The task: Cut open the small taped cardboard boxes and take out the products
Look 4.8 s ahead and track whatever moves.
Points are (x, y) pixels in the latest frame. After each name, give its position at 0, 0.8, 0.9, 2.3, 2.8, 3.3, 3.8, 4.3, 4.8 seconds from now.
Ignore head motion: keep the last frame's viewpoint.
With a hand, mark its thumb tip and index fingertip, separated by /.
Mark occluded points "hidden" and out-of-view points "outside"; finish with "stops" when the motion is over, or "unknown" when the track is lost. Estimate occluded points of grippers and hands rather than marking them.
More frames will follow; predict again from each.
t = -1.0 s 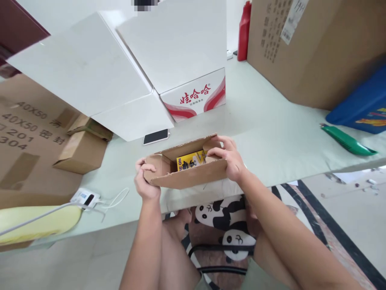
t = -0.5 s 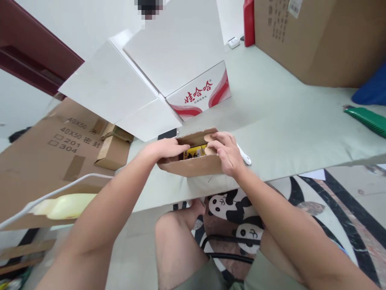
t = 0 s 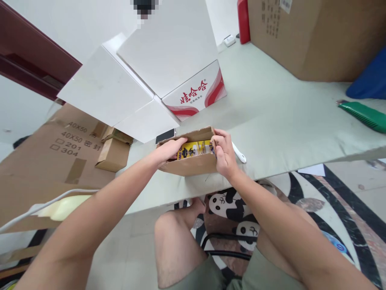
small brown cardboard box: (189, 158) (185, 160) (185, 160) (199, 147) (195, 129) (190, 137) stops
yellow COME ON product box: (194, 150) (187, 151) (186, 151) (177, 142) (145, 169) (174, 213) (181, 190) (159, 114) (213, 137)
left hand: (187, 138)/(186, 148) (179, 135)/(167, 152) (182, 138)/(167, 154) (170, 141)/(157, 130) (116, 178)/(113, 167) (156, 202)/(162, 184) (173, 212)/(168, 181) (145, 105)/(160, 112) unknown
right hand: (217, 146)/(211, 148) (213, 145)/(205, 143) (213, 145)/(205, 143) (197, 165)/(200, 132) (202, 148)/(215, 120) (191, 227)/(184, 187) (184, 209)/(189, 173) (150, 96)/(159, 107) (207, 191)/(214, 141)

